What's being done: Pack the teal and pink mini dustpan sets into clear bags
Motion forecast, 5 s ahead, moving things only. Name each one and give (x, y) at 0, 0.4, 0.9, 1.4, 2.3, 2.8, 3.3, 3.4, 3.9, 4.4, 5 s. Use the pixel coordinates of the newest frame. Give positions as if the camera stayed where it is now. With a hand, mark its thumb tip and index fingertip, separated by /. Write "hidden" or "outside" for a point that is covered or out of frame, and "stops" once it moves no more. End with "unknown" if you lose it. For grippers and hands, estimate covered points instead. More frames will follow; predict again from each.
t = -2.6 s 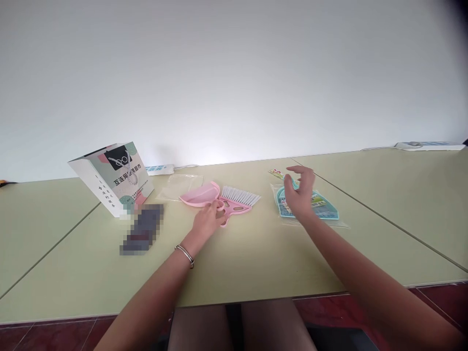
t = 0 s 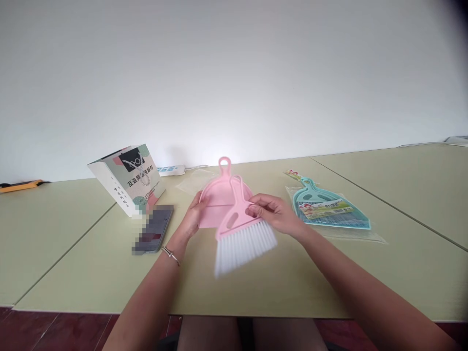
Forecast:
pink mini dustpan: (221, 200) (239, 209) (246, 219) (244, 224) (239, 242) (240, 232) (240, 231) (240, 229) (231, 216) (232, 214) (242, 216)
pink hand brush: (241, 229) (246, 206) (249, 212) (246, 218) (241, 235) (236, 220) (234, 217) (234, 216) (225, 209) (227, 208) (236, 208)
colorful paper label strip: (294, 175) (294, 175) (294, 175) (294, 175) (294, 175) (294, 175) (298, 168) (301, 161) (231, 223) (235, 218) (241, 215)
left hand: (210, 196)/(211, 190) (221, 203)/(224, 198) (234, 216)/(232, 196) (236, 213)/(232, 207) (234, 214)/(230, 220) (231, 206)/(225, 215) (232, 206)/(224, 216) (231, 205)/(223, 216) (222, 198)/(222, 206) (235, 214)/(225, 199) (239, 215)/(227, 202)
right hand: (249, 206)/(249, 211) (255, 196)/(253, 196) (253, 199)/(251, 196) (245, 202)/(239, 202) (235, 216)/(232, 219) unknown

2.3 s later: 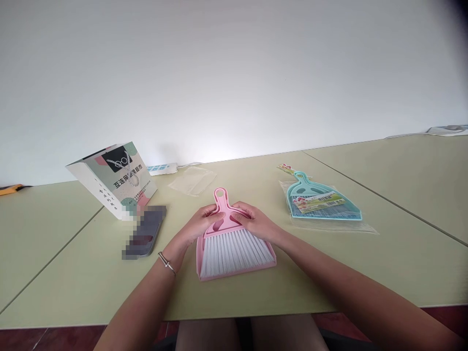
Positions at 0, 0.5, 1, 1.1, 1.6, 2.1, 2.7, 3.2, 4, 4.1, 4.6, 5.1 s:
pink mini dustpan: (233, 242) (233, 231) (234, 230) (234, 228) (224, 215) (226, 213) (236, 214) (246, 209) (248, 216) (247, 217) (244, 215) (244, 214)
pink hand brush: (232, 238) (232, 226) (233, 225) (233, 224) (221, 211) (222, 210) (231, 210) (241, 205) (243, 213) (242, 214) (239, 212) (239, 210)
colorful paper label strip: (287, 170) (287, 170) (292, 163) (296, 156) (222, 224) (227, 218) (233, 214) (246, 206) (250, 211) (249, 213) (241, 213) (241, 212)
clear plastic bag: (192, 181) (192, 181) (192, 181) (192, 181) (192, 181) (192, 181) (192, 181) (192, 181) (204, 192) (205, 191) (223, 193) (228, 194)
left hand: (227, 213)/(223, 219) (223, 204)/(219, 215) (225, 204)/(218, 215) (224, 204)/(217, 215) (215, 196)/(215, 205) (228, 213)/(218, 198) (233, 214)/(220, 200) (208, 196)/(205, 192) (202, 201)/(205, 205) (204, 199)/(207, 203) (224, 207)/(229, 208) (231, 214)/(237, 214)

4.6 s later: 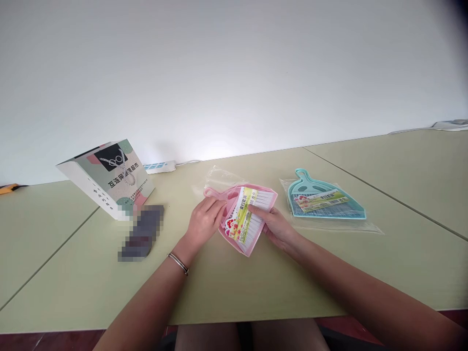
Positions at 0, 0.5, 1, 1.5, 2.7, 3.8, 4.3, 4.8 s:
pink mini dustpan: (244, 214) (244, 213) (246, 203) (244, 202) (236, 205) (240, 196) (239, 190) (234, 197)
pink hand brush: (238, 212) (239, 209) (242, 199) (242, 199) (235, 203) (239, 195) (238, 189) (233, 195)
colorful paper label strip: (241, 214) (241, 213) (245, 203) (242, 203) (236, 206) (240, 196) (238, 192) (234, 200)
clear plastic bag: (222, 192) (227, 194) (234, 185) (237, 189) (233, 201) (240, 200) (238, 194) (234, 199)
left hand: (223, 207)/(229, 207) (230, 214)/(237, 213) (206, 192)/(206, 192) (238, 214)/(231, 203) (226, 208)/(228, 209) (227, 217)/(225, 203) (223, 208)/(219, 193) (223, 207)/(221, 199)
right hand: (247, 206)/(247, 202) (248, 206)/(245, 203) (253, 201)/(254, 195) (261, 193)/(260, 195) (256, 206)/(250, 199) (258, 202)/(261, 208) (257, 197)/(274, 183) (255, 201)/(252, 197)

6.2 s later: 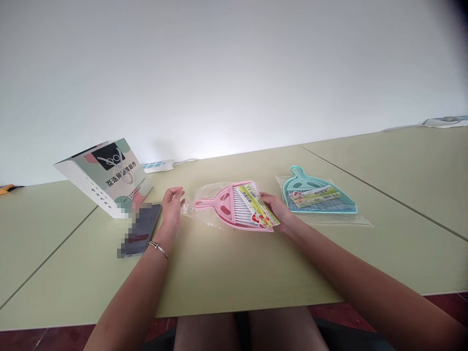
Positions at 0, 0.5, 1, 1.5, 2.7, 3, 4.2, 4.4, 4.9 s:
teal mini dustpan: (316, 193) (316, 193) (316, 193) (316, 193) (316, 193) (312, 195) (213, 204) (218, 206) (306, 147)
teal hand brush: (314, 192) (314, 192) (314, 192) (314, 192) (314, 192) (309, 193) (211, 203) (217, 203) (303, 146)
pink mini dustpan: (238, 206) (257, 189) (229, 205) (230, 210) (196, 193) (196, 193) (201, 200) stops
pink hand brush: (235, 205) (253, 187) (226, 204) (227, 208) (236, 196) stops
colorful paper label strip: (315, 196) (315, 196) (315, 196) (315, 196) (315, 196) (310, 198) (219, 205) (230, 203) (304, 196)
colorful paper label strip: (257, 206) (270, 192) (245, 209) (273, 186) stops
clear plastic bag: (320, 200) (320, 200) (320, 200) (320, 200) (320, 200) (317, 202) (213, 203) (197, 193) (160, 197)
clear plastic bag: (211, 206) (183, 205) (160, 205) stops
left hand: (184, 185)/(182, 190) (166, 195)/(162, 188) (213, 196)/(211, 188) (216, 205)/(218, 191) (190, 211)/(195, 193) (186, 207)/(192, 191) (194, 188)/(182, 180) (164, 183)/(156, 177) (154, 184)/(123, 175)
right hand: (255, 201)/(252, 196) (273, 188)/(273, 183) (249, 194)/(244, 200) (226, 208)/(224, 197) (306, 179)/(304, 172) (332, 187)/(342, 192) (238, 198)/(242, 200) (248, 199)/(253, 198) (318, 159)/(321, 156)

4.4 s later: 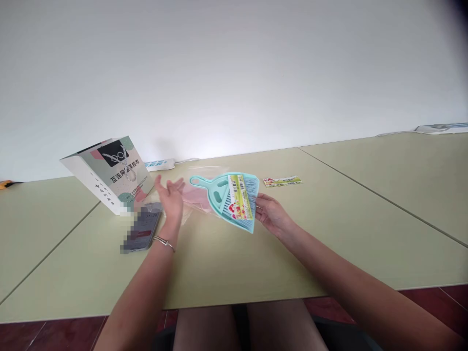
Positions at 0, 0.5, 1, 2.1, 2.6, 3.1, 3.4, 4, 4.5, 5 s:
teal mini dustpan: (229, 199) (310, 146) (230, 188) (204, 187) (205, 188) (212, 196) (219, 246) (231, 205) (230, 212) (228, 213)
teal hand brush: (227, 196) (305, 146) (228, 186) (233, 183) (237, 188) (244, 184) stops
colorful paper label strip: (238, 197) (304, 194) (326, 212) (326, 212) (326, 212) (326, 212) (326, 212) (326, 212) (326, 212) (312, 202)
clear plastic bag: (203, 189) (174, 191) stops
left hand: (168, 181)/(160, 175) (158, 181)/(128, 172) (204, 183)/(199, 172) (204, 191)/(197, 191) (206, 192)/(201, 193) (175, 182)/(172, 177) (195, 192)/(201, 181) (216, 197)/(219, 185) (219, 198)/(222, 193) (219, 198)/(221, 192)
right hand: (251, 197)/(255, 197) (318, 160)/(320, 158) (246, 191)/(245, 188) (246, 190)/(237, 191) (251, 195)/(236, 193) (259, 178)/(251, 178) (240, 197)/(226, 206) (246, 194)/(239, 193) (295, 191)/(310, 190) (300, 195)/(305, 193)

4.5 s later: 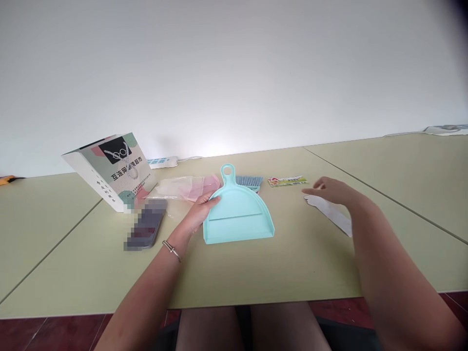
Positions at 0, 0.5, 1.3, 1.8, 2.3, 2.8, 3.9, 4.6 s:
teal mini dustpan: (237, 213) (235, 212) (235, 213) (239, 212) (237, 214) (233, 216) (236, 227) (242, 220)
teal hand brush: (249, 184) (249, 184) (248, 182) (289, 168) (279, 180) (247, 208) (237, 223) (241, 219)
colorful paper label strip: (333, 214) (322, 204) (339, 219) (339, 219) (339, 219) (339, 219) (339, 219) (333, 216)
left hand: (223, 197)/(225, 192) (223, 197)/(225, 192) (224, 198)/(225, 191) (224, 197)/(225, 190) (225, 199)/(227, 193) (228, 195)/(231, 192) (231, 200)/(229, 208) (232, 207)/(232, 201)
right hand: (300, 192)/(315, 191) (305, 195)/(310, 194) (253, 196)/(246, 196) (304, 163)/(301, 165) (291, 164)/(287, 177) (255, 188)/(255, 194) (239, 203)/(230, 200) (316, 212)/(330, 203)

